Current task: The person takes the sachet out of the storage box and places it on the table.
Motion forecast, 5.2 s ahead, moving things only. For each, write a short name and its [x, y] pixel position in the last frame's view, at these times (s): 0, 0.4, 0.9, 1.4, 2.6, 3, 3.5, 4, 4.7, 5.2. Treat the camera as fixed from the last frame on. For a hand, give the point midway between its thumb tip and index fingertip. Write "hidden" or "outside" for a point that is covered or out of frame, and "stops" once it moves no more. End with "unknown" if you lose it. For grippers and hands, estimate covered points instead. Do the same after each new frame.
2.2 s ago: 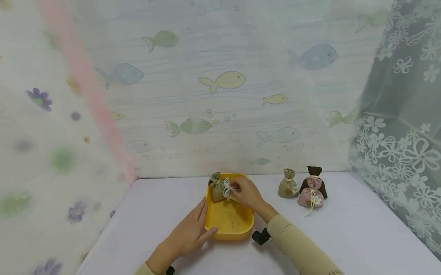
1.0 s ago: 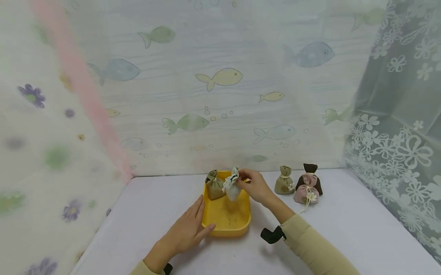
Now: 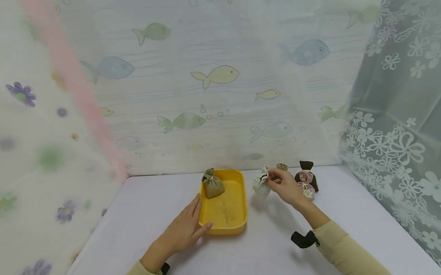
white cloth sachet: [262, 185] [274, 190] [281, 197] [289, 201] [293, 200] stops
right hand: [262, 178] [275, 182] [284, 189] [288, 194] [292, 198] [277, 197] [252, 192] [234, 181] [219, 176] [216, 176]

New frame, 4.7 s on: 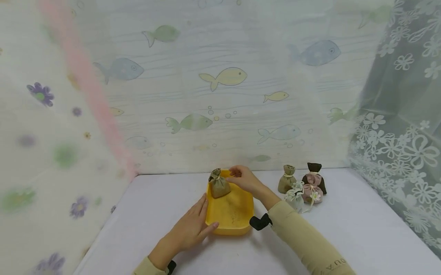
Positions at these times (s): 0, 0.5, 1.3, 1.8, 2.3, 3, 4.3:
olive green cloth sachet: [220, 185] [220, 185] [220, 185] [220, 187] [220, 187] [224, 183] [261, 192]
right hand: [225, 175] [223, 175] [219, 178] [218, 180] [218, 183] [223, 178] [259, 187]

